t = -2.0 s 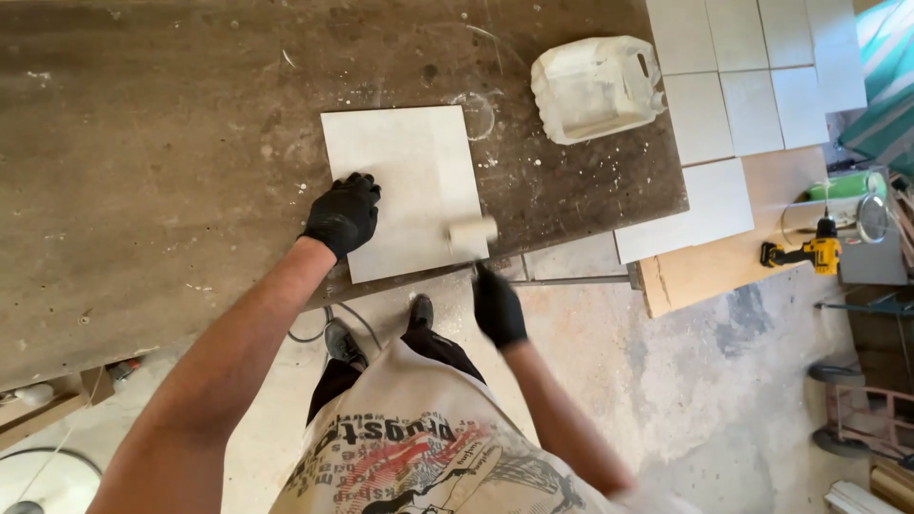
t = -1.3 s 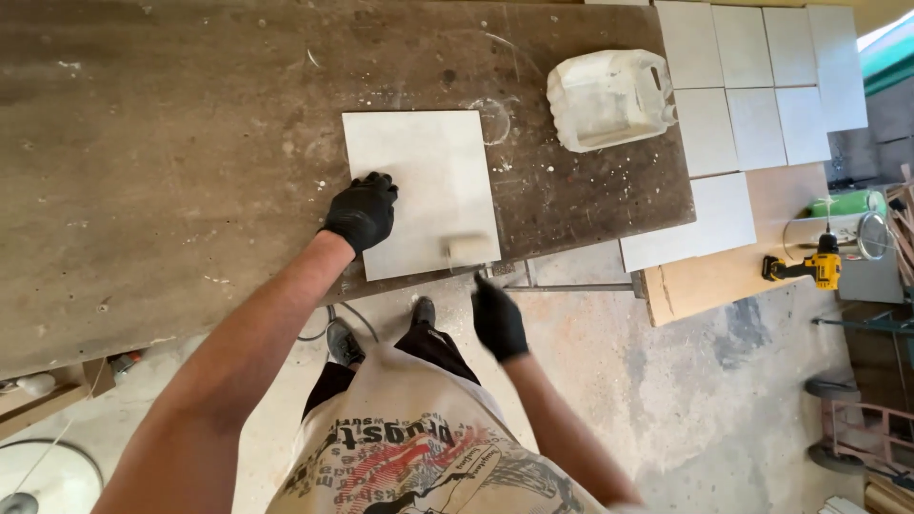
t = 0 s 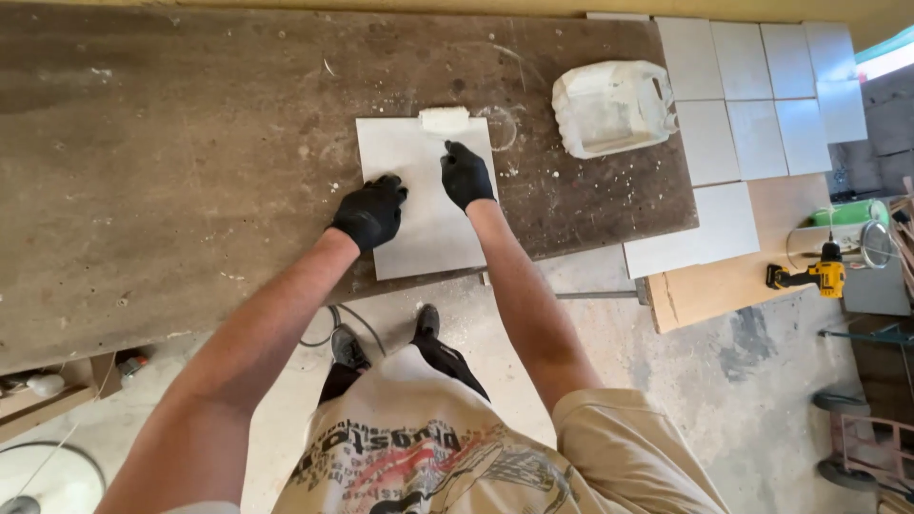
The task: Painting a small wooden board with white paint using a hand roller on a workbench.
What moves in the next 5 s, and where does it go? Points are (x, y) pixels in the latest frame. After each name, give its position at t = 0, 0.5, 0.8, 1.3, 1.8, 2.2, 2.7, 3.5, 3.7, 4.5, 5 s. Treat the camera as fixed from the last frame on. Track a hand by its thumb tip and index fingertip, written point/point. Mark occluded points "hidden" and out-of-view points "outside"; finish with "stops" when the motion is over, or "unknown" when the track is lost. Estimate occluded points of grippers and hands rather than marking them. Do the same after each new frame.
small white paint roller: (444, 121) (437, 126) (446, 256) (441, 257) (437, 249) (434, 167) (427, 145) (440, 254) (432, 149) (470, 259) (486, 252)
left hand: (401, 208)/(402, 185) (390, 203)/(394, 185) (386, 202)/(392, 187) (381, 206)/(390, 188) (380, 206)/(387, 194) (379, 203)/(380, 192) (380, 206)/(384, 189) (382, 208)/(383, 200) (385, 216)/(383, 187) stops
right hand: (444, 156)/(447, 142) (437, 150)/(441, 144) (450, 302)/(451, 279) (445, 304)/(447, 282) (442, 295)/(444, 276) (432, 206)/(437, 190) (425, 181)/(428, 168) (440, 298)/(444, 279) (427, 186)/(432, 168) (474, 309)/(476, 287) (487, 300)/(489, 278)

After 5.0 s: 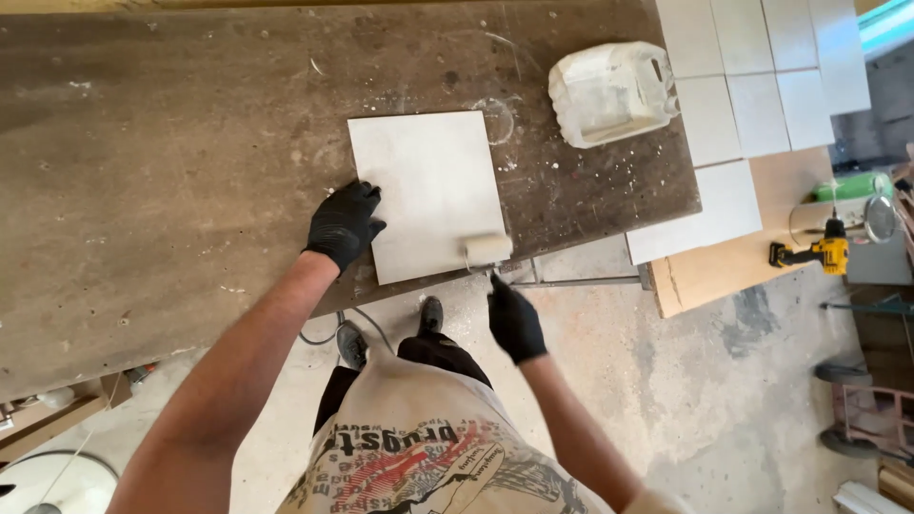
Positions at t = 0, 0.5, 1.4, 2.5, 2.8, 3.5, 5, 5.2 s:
small white paint roller: (487, 250) (490, 221) (527, 248) (482, 244) (389, 262) (468, 250) (639, 97) (633, 88)
left hand: (385, 222)/(380, 192) (379, 222)/(376, 192) (380, 223)/(378, 193) (375, 209)/(375, 195) (378, 201)/(375, 192) (365, 195)/(376, 190) (603, 98)/(568, 75) (595, 98)/(559, 81)
right hand: (490, 297)/(491, 276) (497, 273)/(495, 250) (560, 276)/(552, 266) (524, 252)/(518, 246) (433, 265)/(420, 263) (511, 257)/(500, 252) (662, 108)/(649, 107) (653, 102)/(642, 101)

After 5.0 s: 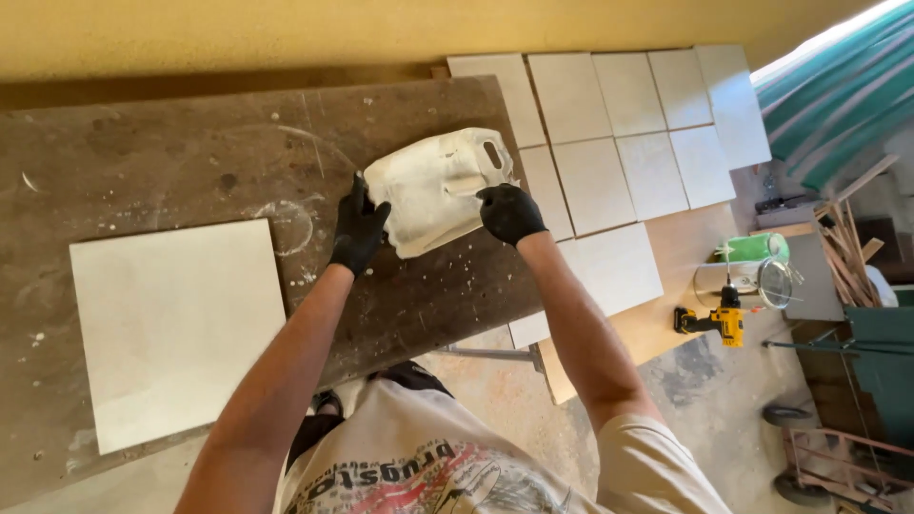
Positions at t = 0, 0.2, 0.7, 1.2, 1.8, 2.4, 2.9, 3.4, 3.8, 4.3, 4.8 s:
small white paint roller: (464, 186) (451, 178) (458, 196) (446, 222) (412, 226) (445, 180) (414, 199) (195, 359) (156, 320) (157, 325) (135, 334)
left hand: (396, 199)/(361, 171) (389, 198)/(355, 177) (388, 200)/(359, 176) (387, 198)/(359, 174) (391, 194)/(362, 171) (390, 196)/(360, 173) (324, 257)/(307, 240) (108, 466)/(63, 434) (98, 450)/(88, 420) (96, 450)/(89, 438) (76, 441)/(69, 446)
right hand: (488, 198)/(479, 195) (472, 194)/(466, 191) (478, 187)/(482, 191) (467, 218)/(471, 222) (434, 224)/(428, 219) (462, 206)/(456, 199) (458, 231)/(448, 221) (241, 398)/(228, 374) (171, 376)/(173, 340) (158, 380)/(176, 346) (139, 393)/(156, 357)

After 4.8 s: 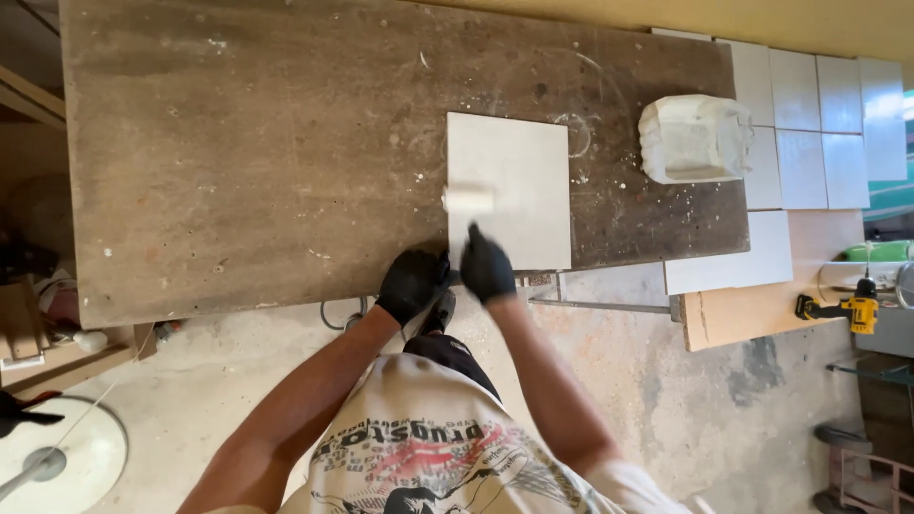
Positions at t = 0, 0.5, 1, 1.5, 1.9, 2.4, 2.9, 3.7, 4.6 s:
small white paint roller: (468, 200) (468, 170) (468, 176) (465, 146) (470, 140) (466, 133) (481, 247) (485, 126) (512, 234)
right hand: (468, 245)/(471, 223) (465, 216)/(470, 192) (474, 221)/(474, 200) (475, 190)/(475, 168) (474, 180)/(477, 159) (471, 176)/(472, 157) (489, 297)/(489, 270) (497, 170)/(495, 148) (513, 281)/(516, 258)

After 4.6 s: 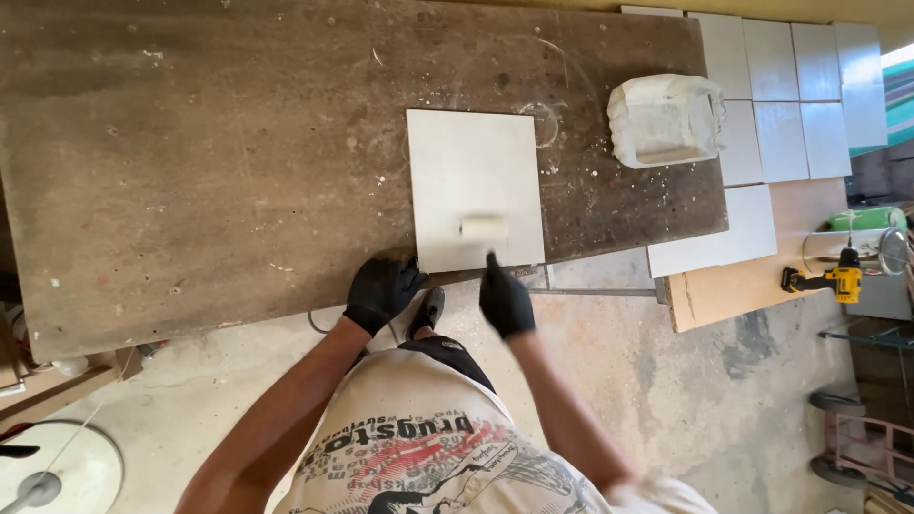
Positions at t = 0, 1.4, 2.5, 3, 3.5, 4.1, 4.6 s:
small white paint roller: (483, 228) (512, 166) (558, 151) (468, 115) (488, 178) (483, 256) (455, 254)
left hand: (428, 272)/(410, 274) (428, 276)/(412, 274) (428, 275)/(418, 251) (429, 269)/(420, 253) (430, 271)/(421, 251) (383, 262)/(392, 256) (413, 264)/(405, 246)
right hand: (487, 277)/(489, 253) (518, 206)/(518, 189) (602, 178)/(595, 167) (494, 110)/(492, 99) (527, 182)/(520, 175) (519, 259)/(513, 253) (493, 258)/(487, 253)

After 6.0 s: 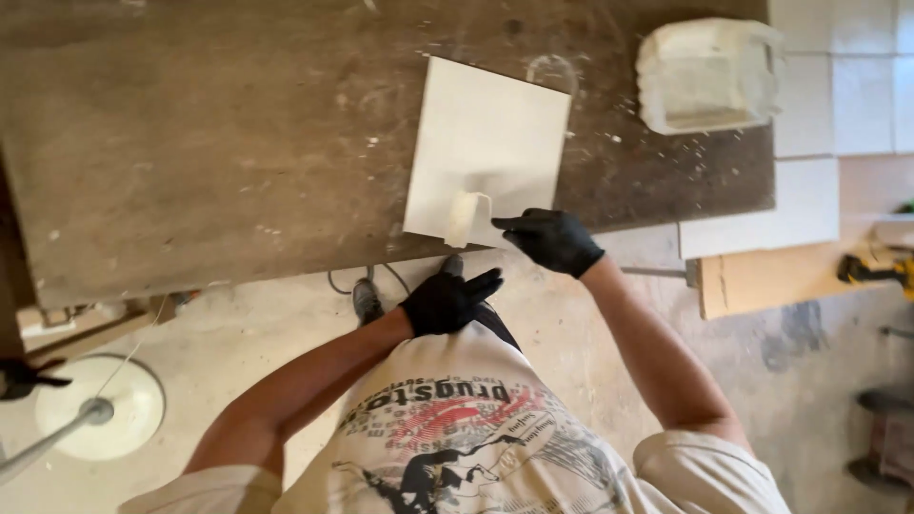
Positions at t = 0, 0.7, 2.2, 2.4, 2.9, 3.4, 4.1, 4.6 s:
small white paint roller: (463, 218) (415, 217) (429, 222) (429, 229) (428, 202) (439, 216) (431, 211) (431, 237)
left hand: (479, 311)/(500, 287) (482, 295)/(487, 256) (413, 315)/(402, 306) (396, 323)/(386, 315) (444, 306)/(435, 302) (445, 304)/(437, 303) (355, 219)/(351, 217) (346, 219)/(341, 222)
right hand: (507, 235)/(500, 224) (458, 228)/(450, 221) (433, 273)/(432, 241) (429, 286)/(431, 253) (429, 257)/(439, 230) (451, 271)/(451, 244) (443, 257)/(444, 231) (445, 288)/(446, 258)

